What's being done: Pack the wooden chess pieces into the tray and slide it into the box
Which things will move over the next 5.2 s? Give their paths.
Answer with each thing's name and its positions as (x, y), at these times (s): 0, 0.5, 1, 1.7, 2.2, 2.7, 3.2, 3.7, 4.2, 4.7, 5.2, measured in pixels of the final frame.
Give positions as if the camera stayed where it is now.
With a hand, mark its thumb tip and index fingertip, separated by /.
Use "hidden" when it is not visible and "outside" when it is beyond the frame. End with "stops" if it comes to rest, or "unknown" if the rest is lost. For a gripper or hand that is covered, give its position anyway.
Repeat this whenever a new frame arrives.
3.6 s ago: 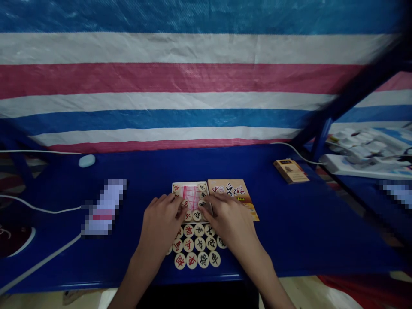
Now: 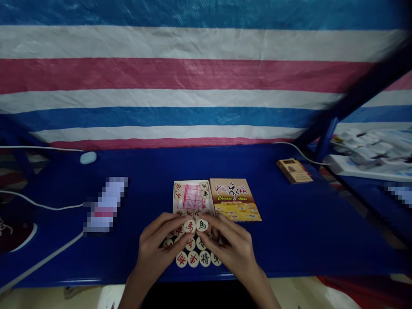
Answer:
red horse chess piece: (189, 227) (188, 232) (183, 233) (191, 244) stops
black horse chess piece: (202, 225) (200, 229) (206, 232) (202, 243) stops
red soldier chess piece: (178, 196) (178, 196) (178, 196) (178, 196) (178, 196) (179, 197) (185, 206) (186, 227) (189, 230) stops
black chariot chess piece: (205, 194) (205, 194) (205, 194) (205, 194) (205, 194) (206, 196) (203, 210) (204, 226) (202, 229) stops
left hand: (188, 234)/(190, 220) (187, 240)/(185, 225) (181, 241)/(181, 228) (182, 254)/(190, 242) (176, 202)/(178, 196) (178, 199)/(177, 195) (183, 213)/(187, 201) (183, 233)/(187, 220) (185, 234)/(189, 222) stops
right hand: (203, 234)/(200, 215) (204, 238)/(200, 220) (210, 242)/(207, 224) (213, 259)/(204, 240) (213, 204)/(210, 196) (208, 199)/(206, 192) (206, 216)/(202, 203) (208, 233)/(204, 219) (206, 238)/(201, 222) (203, 242)/(203, 225) (202, 241)/(203, 226)

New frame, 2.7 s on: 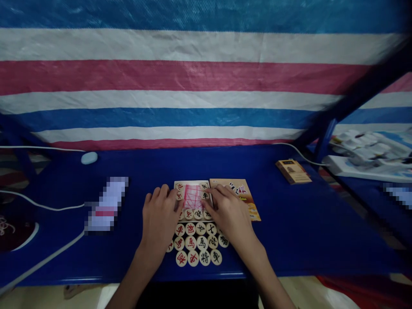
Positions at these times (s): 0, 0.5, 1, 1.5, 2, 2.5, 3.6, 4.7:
red soldier chess piece: (179, 197) (185, 206) (186, 226) (189, 229) (189, 231) (188, 230) (179, 245) (179, 245)
black chariot chess piece: (206, 196) (203, 210) (203, 226) (202, 229) (202, 231) (201, 230) (214, 244) (213, 243)
left hand: (178, 199)/(177, 195) (183, 213)/(187, 201) (182, 232)/(186, 219) (184, 233)/(189, 222) (186, 238)/(189, 226) (184, 235)/(189, 224) (171, 255)/(178, 244) (181, 195)/(183, 191)
right hand: (207, 199)/(205, 192) (205, 215)/(202, 203) (207, 232)/(203, 218) (205, 237)/(200, 222) (203, 241)/(202, 225) (202, 241)/(202, 226) (222, 257)/(216, 242) (206, 196)/(202, 190)

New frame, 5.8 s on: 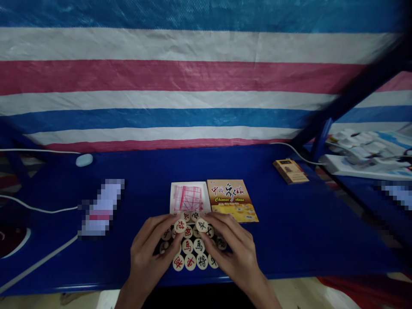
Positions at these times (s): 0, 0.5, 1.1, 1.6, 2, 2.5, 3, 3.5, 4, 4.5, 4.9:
red cannon chess piece: (180, 226) (187, 238) (163, 245) (163, 250) stops
black soldier chess piece: (202, 225) (200, 239) (224, 243) stops
red soldier chess piece: (186, 217) (186, 217) (186, 217) (186, 217) (186, 217) (186, 217) (185, 215) (184, 214) (185, 212) (186, 210) (187, 207)
black cannon chess piece: (195, 217) (195, 217) (195, 217) (195, 217) (195, 217) (195, 217) (195, 214) (195, 213) (195, 212) (194, 211) (196, 208)
left hand: (177, 233)/(180, 219) (184, 245)/(185, 232) (158, 252)/(161, 238) (157, 259)/(159, 240) (159, 259)/(158, 238) (168, 221)/(173, 215) (183, 212)/(182, 211) (187, 216)/(185, 209) (188, 217)/(184, 208) (186, 214)/(189, 209) (187, 211)/(190, 206)
right hand: (206, 234)/(203, 219) (202, 248)/(202, 234) (228, 250)/(228, 237) (232, 257)/(228, 240) (231, 256)/(228, 241) (211, 219)/(205, 215) (197, 214)/(196, 210) (194, 215)/(197, 206) (194, 215)/(199, 206) (191, 216)/(195, 209) (197, 210)/(196, 207)

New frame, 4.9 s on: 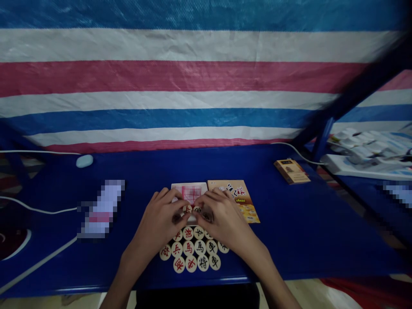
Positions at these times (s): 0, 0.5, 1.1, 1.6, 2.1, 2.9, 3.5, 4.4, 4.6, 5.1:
red soldier chess piece: (187, 209) (184, 204) (182, 202) (175, 228) (190, 261) (189, 253) (188, 251) (188, 249) (188, 248) (185, 277)
black cannon chess piece: (197, 209) (208, 202) (206, 204) (218, 231) (213, 261) (204, 252) (204, 250) (202, 247) (201, 246) (210, 269)
left hand: (187, 212)/(191, 207) (183, 209)/(187, 200) (177, 207)/(182, 196) (171, 233)/(171, 216) (185, 266)/(187, 253) (185, 259)/(189, 247) (185, 257)/(185, 243) (185, 255)/(184, 261) (184, 254)/(183, 261) (178, 280)/(180, 278)
right hand: (198, 211)/(196, 208) (212, 205)/(203, 193) (210, 208)/(202, 198) (217, 236)/(213, 224) (210, 271)/(209, 251) (205, 262)/(203, 241) (208, 259)/(204, 240) (208, 261)/(208, 264) (208, 260)/(206, 262) (216, 281)/(212, 272)

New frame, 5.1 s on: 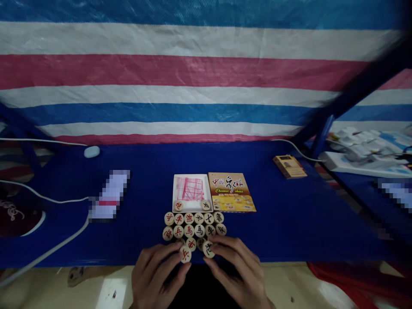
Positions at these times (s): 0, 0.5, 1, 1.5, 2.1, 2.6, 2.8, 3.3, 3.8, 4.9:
red soldier chess piece: (185, 254) (191, 247) stops
left hand: (180, 256)/(182, 254) (183, 265)/(195, 258) (181, 255)/(187, 253) (177, 170)/(180, 168) (181, 176)/(183, 176) (180, 175)/(182, 175) (178, 175)/(179, 174) (183, 206)/(178, 201) (184, 208)/(180, 199) (180, 216)/(181, 201)
right hand: (213, 259)/(210, 250) (215, 261)/(205, 250) (215, 260)/(206, 246) (209, 181)/(203, 173) (204, 178)/(198, 174) (202, 177)/(197, 172) (203, 181)/(200, 177) (206, 207)/(203, 201) (204, 208)/(202, 198) (208, 218)/(204, 202)

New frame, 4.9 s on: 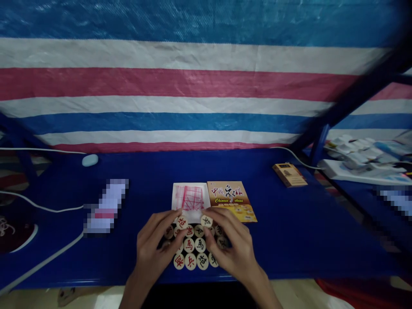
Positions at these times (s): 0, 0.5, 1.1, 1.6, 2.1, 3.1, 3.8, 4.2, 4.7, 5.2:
red cannon chess piece: (181, 222) (188, 244) (188, 235) (184, 227) (174, 228) (187, 234) stops
black soldier chess piece: (207, 221) (203, 243) (199, 235) (198, 228) (223, 229) (200, 234) (199, 234) (199, 231) (198, 235) (199, 235)
left hand: (180, 229)/(181, 214) (191, 252)/(186, 236) (189, 242)/(187, 229) (184, 233)/(182, 221) (173, 234)/(176, 219) (185, 240)/(189, 226) (188, 242)/(184, 231) (186, 238)/(185, 229) (187, 241)/(181, 233) (186, 242)/(183, 233)
right hand: (209, 231)/(205, 214) (204, 251)/(204, 235) (204, 242)/(194, 229) (200, 233)/(194, 224) (218, 230)/(216, 219) (206, 243)/(204, 228) (203, 245)/(199, 236) (204, 245)/(198, 236) (203, 245)/(203, 244) (204, 248)/(203, 243)

